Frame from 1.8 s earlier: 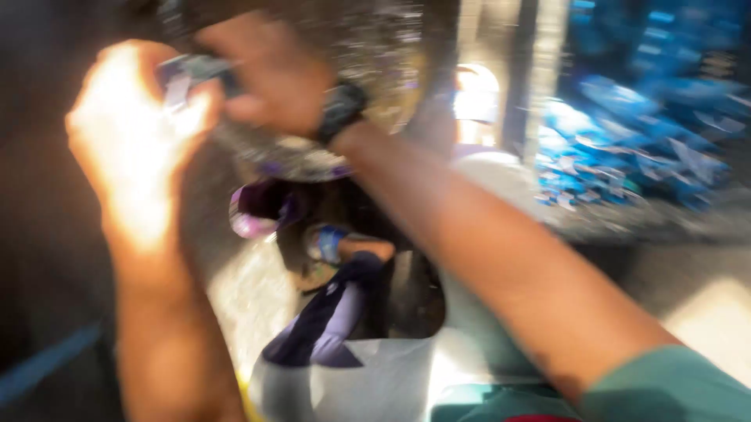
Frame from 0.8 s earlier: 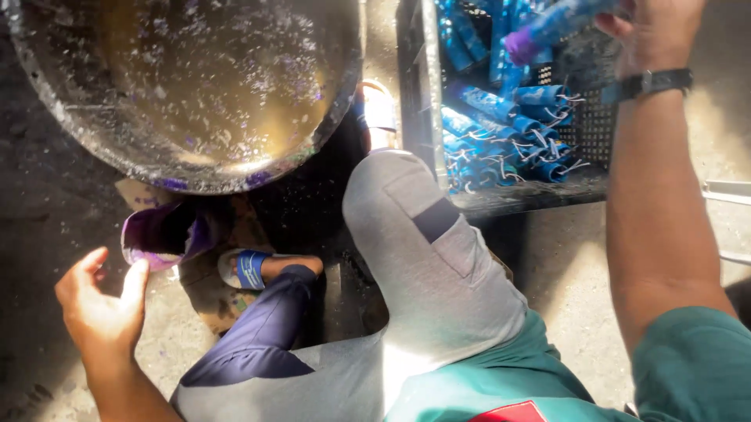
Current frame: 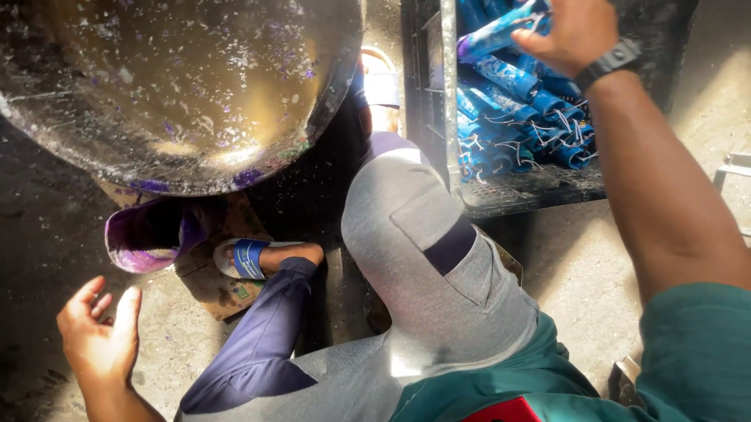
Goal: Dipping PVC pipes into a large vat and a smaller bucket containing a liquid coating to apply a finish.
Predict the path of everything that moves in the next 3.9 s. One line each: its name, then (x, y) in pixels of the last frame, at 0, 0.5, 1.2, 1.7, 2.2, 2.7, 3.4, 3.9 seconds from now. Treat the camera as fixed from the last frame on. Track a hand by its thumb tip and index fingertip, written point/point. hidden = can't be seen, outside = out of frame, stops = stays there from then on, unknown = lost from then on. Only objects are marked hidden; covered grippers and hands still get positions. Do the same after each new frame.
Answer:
blue PVC pipe with wick: (505, 30) (484, 42) (479, 68) (479, 68) (479, 68) hidden hidden hidden
blue PVC pipe with wick: hidden hidden hidden hidden hidden outside (74, 191) (72, 203)
left hand: (131, 289)/(98, 278) (141, 284)/(111, 274) (154, 271)/(124, 261) (163, 258)/(136, 250) (158, 270)/(128, 260) (219, 263)/(151, 239) (133, 275)/(27, 277) (126, 281)/(28, 281)
right hand: (516, 34)/outside (484, 55)/(493, 29) (497, 75)/(497, 51) unknown

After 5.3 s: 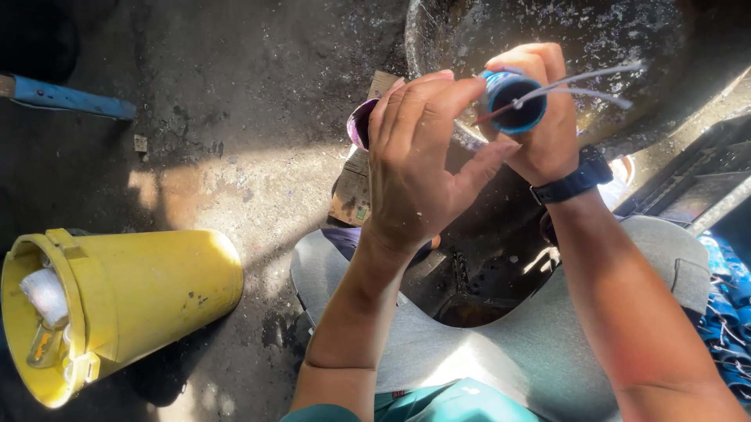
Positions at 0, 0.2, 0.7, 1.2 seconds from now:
blue PVC pipe with wick: (512, 98) (484, 110) (366, 117) (374, 115)
left hand: (511, 140)/(478, 88) (503, 142)/(474, 85) (366, 120)/(345, 98) (372, 118)/(355, 102)
right hand: (477, 100)/(491, 72) (471, 108)/(479, 81) (512, 87)/(542, 44) (512, 83)/(537, 51)

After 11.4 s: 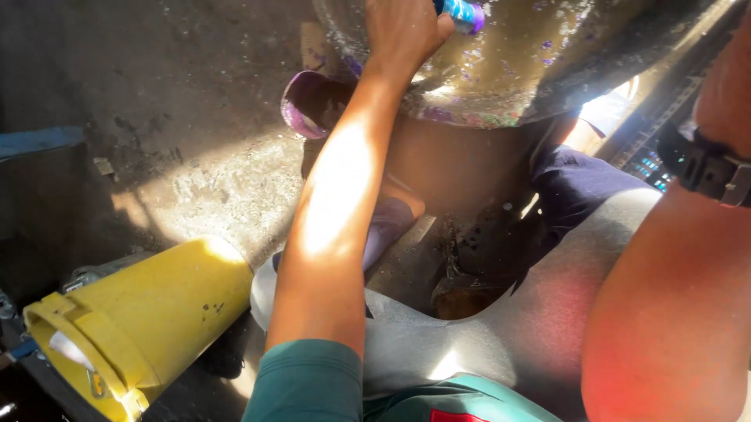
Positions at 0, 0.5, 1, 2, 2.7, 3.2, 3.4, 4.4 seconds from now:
blue PVC pipe with wick: (452, 11) outside outside outside outside (718, 113) (706, 107) (674, 149)

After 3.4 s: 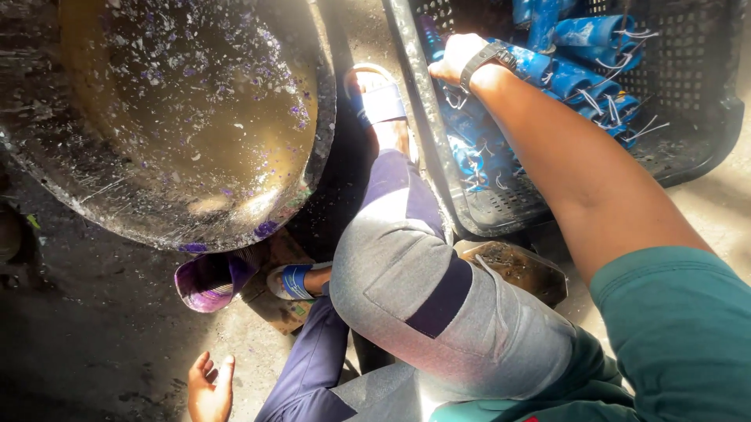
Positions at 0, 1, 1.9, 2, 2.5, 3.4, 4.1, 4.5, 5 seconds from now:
blue PVC pipe with wick: (437, 53) (453, 90) hidden hidden hidden hidden hidden hidden hidden
blue PVC pipe with wick: hidden hidden hidden (253, 183) (112, 353) (110, 372) (88, 401) outside outside
left hand: (229, 357)/(204, 355) (233, 346)/(210, 345) (202, 374)/(162, 365) (218, 374)/(146, 354) outside outside outside outside outside

